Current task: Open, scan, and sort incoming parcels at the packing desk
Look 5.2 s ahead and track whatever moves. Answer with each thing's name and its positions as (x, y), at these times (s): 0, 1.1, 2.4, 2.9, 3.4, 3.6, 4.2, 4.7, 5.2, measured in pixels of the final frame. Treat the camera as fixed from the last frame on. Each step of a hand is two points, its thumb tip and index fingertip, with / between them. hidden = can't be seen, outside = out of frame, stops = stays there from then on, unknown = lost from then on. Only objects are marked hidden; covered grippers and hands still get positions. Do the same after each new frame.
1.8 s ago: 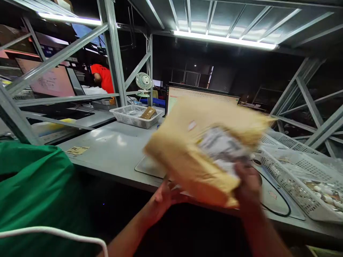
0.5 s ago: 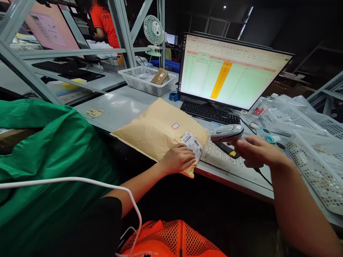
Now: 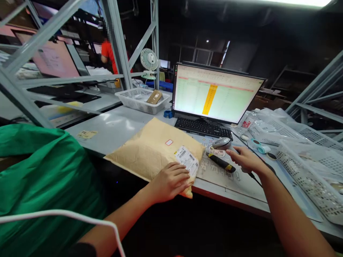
yellow padded mailer: (156, 154) (157, 155) (158, 153) (158, 153) (158, 153) (160, 156) (175, 143) outside outside
black and yellow utility knife: (221, 163) (221, 163) (221, 163) (221, 163) (221, 163) (221, 163) (231, 151) (283, 226) (214, 223)
left hand: (188, 183)/(189, 177) (170, 183)/(181, 166) (168, 176)/(180, 164) (165, 177)/(180, 164) (167, 177)/(180, 164) (167, 180)/(180, 165) (170, 153)/(170, 146) (143, 237)/(137, 206) (167, 223)/(163, 227)

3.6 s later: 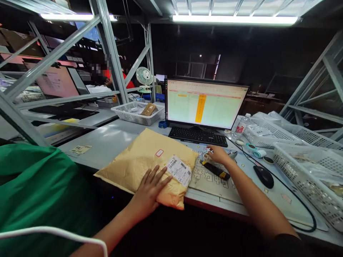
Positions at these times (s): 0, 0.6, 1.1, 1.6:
yellow padded mailer: (150, 168) (162, 153) outside outside
black and yellow utility knife: (215, 170) (221, 157) (253, 222) (197, 231)
left hand: (159, 193)/(171, 176) (155, 164)/(156, 156) outside/(108, 223) (144, 242)/(143, 247)
right hand: (209, 152)/(207, 147) (222, 159)/(218, 155) (230, 219)/(232, 198) (194, 244)/(198, 229)

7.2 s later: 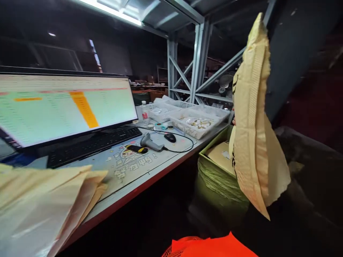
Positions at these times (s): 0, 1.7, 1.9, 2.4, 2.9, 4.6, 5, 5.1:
gray barcode scanner: (150, 143) (150, 143) (150, 145) (146, 141) (124, 149) (128, 139) stops
white and cream plastic pouch: hidden outside outside (90, 210) (93, 215) outside stops
white and cream plastic pouch: hidden hidden hidden outside outside (92, 207) (89, 216) (89, 216)

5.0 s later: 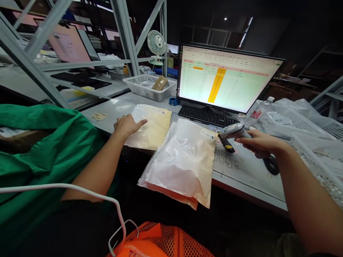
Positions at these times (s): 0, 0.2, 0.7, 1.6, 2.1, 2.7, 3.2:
gray barcode scanner: (234, 131) (232, 133) (252, 131) (245, 138) (262, 134) (266, 139) (303, 120)
white and cream plastic pouch: (146, 126) (145, 126) (161, 105) (190, 162) stops
white and cream pouch with black lettering: hidden hidden (136, 135) (146, 125) (151, 92) (202, 162) (225, 104)
left hand: (148, 123)/(134, 121) (147, 128)/(135, 127) (159, 87)/(157, 88) (151, 121)/(136, 122) (146, 90)/(141, 95) (197, 193)/(210, 160) (182, 90)/(188, 88)
right hand: (233, 140)/(238, 143) (231, 142)/(237, 144) (249, 141)/(261, 146) (243, 147)/(252, 150) (260, 144)/(270, 151) (263, 149)/(274, 154) (288, 133)/(303, 145)

